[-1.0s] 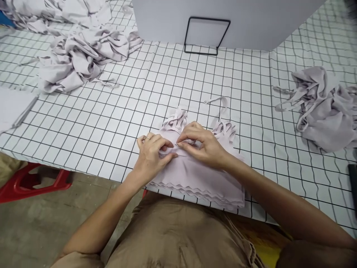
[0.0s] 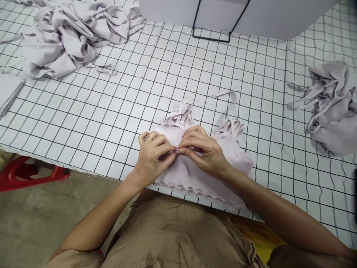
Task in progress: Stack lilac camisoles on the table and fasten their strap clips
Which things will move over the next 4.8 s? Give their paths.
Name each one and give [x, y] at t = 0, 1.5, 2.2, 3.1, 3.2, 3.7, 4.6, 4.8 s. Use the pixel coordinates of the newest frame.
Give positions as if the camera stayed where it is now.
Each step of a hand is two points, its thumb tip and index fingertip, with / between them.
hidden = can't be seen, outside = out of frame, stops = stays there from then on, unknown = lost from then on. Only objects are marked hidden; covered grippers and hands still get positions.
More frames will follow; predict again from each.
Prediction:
lilac camisole: [196, 170] [194, 170] [197, 167] [198, 174] [192, 167] [193, 160] [218, 182] [228, 190]
left hand: [176, 149]/[175, 153] [176, 149]/[175, 156] [177, 150]/[175, 154] [175, 165]/[182, 146] [177, 175]/[182, 149] [209, 141]/[213, 125] [298, 110]/[285, 105] [324, 132]/[299, 121]
right hand: [178, 149]/[177, 152] [178, 149]/[177, 153] [180, 143]/[184, 150] [192, 159]/[187, 131] [197, 192]/[206, 164] [236, 92]/[240, 98] [279, 122]/[251, 122] [280, 138]/[256, 135]

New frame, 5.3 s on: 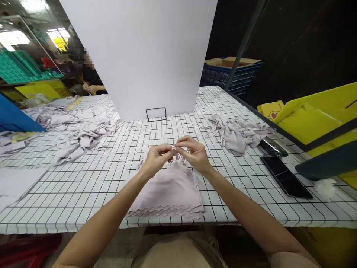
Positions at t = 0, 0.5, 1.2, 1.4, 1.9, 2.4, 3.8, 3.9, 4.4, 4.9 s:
lilac camisole: [234, 138] [234, 138] [234, 138] [234, 138] [234, 138] [234, 138] [234, 138] [234, 138] [234, 138] [246, 124]
left hand: [179, 150]/[177, 155] [172, 141]/[172, 144] [173, 151]/[173, 156] [171, 173]/[170, 168] [172, 180]/[167, 176] [171, 176]/[171, 179] [171, 178]/[171, 179] [171, 178]/[170, 177] [145, 201]/[143, 177] [139, 177]/[141, 162]
right hand: [175, 148]/[173, 147] [174, 141]/[170, 141] [173, 146]/[176, 148] [176, 153]/[177, 153] [173, 169]/[173, 171] [171, 172]/[171, 174] [169, 139]/[175, 145] [173, 141]/[176, 146] [189, 204]/[189, 176] [257, 107]/[254, 117]

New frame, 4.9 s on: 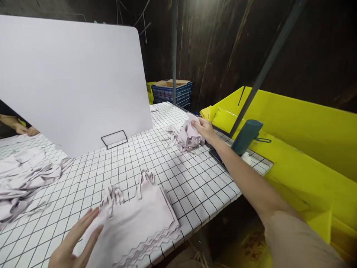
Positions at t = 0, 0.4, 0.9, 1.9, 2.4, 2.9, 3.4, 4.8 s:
lilac camisole: [191, 132] [176, 150] [147, 154] [129, 161] [121, 169] [125, 166] [111, 181] [100, 178]
left hand: [98, 230]/[99, 207] [171, 166]/[157, 143] [121, 167]/[123, 163] [107, 158]/[104, 154] [88, 158]/[78, 151] [95, 162]/[89, 147] [90, 172]/[100, 143] [3, 205]/[20, 195]
right hand: [189, 120]/[191, 127] [162, 121]/[165, 126] [154, 127]/[158, 129] [131, 146]/[138, 155] [117, 146]/[127, 152] [120, 147]/[130, 147] [98, 179]/[109, 171] [118, 169]/[132, 161]

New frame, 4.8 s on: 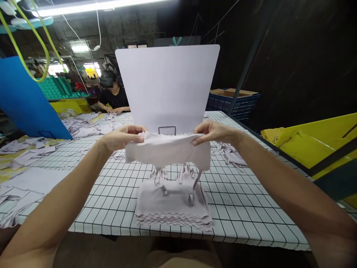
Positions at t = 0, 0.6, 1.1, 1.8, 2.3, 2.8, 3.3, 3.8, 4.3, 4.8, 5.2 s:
lilac camisole: [168, 150] [172, 150] [159, 149] [165, 110] [173, 168] [173, 185] [171, 192] [172, 193] [175, 198] stops
left hand: [147, 140]/[145, 139] [163, 132]/[159, 138] [145, 129]/[144, 129] [141, 103]/[138, 102] [151, 168]/[153, 171] [142, 194]/[149, 197] [143, 208]/[145, 207] [147, 203]/[150, 196] [153, 201]/[151, 182] [153, 202]/[153, 182] [145, 170]/[145, 168]
right hand: [194, 146]/[199, 146] [192, 146]/[186, 133] [189, 147]/[191, 148] [192, 106]/[193, 106] [193, 165]/[193, 166] [205, 194]/[202, 202] [200, 208]/[202, 211] [193, 200]/[196, 198] [147, 157]/[152, 155] [153, 132]/[154, 138] [158, 150]/[157, 151]

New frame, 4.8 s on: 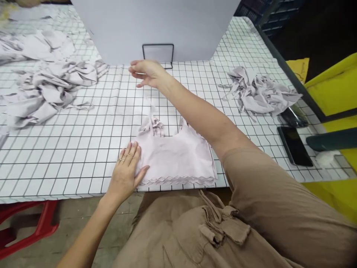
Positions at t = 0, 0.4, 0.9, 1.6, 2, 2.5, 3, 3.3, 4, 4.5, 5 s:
lilac camisole: [174, 158] [171, 156] [171, 157] [173, 169] [173, 170] [173, 168] [176, 160] [174, 160] [173, 161] [174, 156] [171, 156]
left hand: [148, 166]/[144, 146] [128, 129]/[129, 126] [144, 122]/[144, 123] [154, 138]/[160, 142] [150, 139]/[161, 140] [158, 150]/[158, 153] [160, 149]/[154, 144] [161, 149]/[159, 149] [161, 148]/[161, 153] [160, 148]/[157, 151] [147, 169]/[146, 163]
right hand: [129, 53]/[134, 70] [144, 94]/[144, 95] [146, 114]/[143, 119] [157, 152]/[154, 145] [152, 153]/[158, 153] [155, 148]/[149, 133] [162, 135]/[161, 135] [163, 141]/[162, 143] [162, 145]/[164, 150] [145, 114]/[158, 121] [184, 136]/[187, 141]

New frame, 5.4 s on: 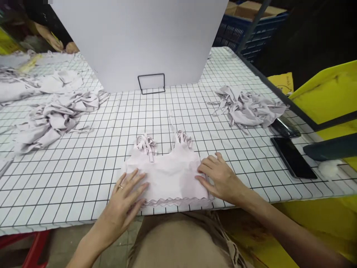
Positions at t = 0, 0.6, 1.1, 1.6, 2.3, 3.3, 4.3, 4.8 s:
lilac camisole: [168, 177] [166, 178] [171, 180] [174, 182] [169, 179] [168, 178] [171, 175] [168, 180]
left hand: [137, 197]/[149, 184] [156, 121]/[157, 114] [170, 141]/[169, 148] [184, 152]/[180, 155] [181, 167]/[178, 163] [184, 165]/[181, 170] [172, 174]/[177, 158] [152, 190]/[155, 170]
right hand: [200, 171]/[201, 173] [168, 124]/[166, 126] [180, 129]/[177, 133] [178, 150]/[176, 154] [186, 156]/[186, 159] [184, 161]/[187, 167] [182, 142]/[176, 134] [222, 161]/[218, 143]

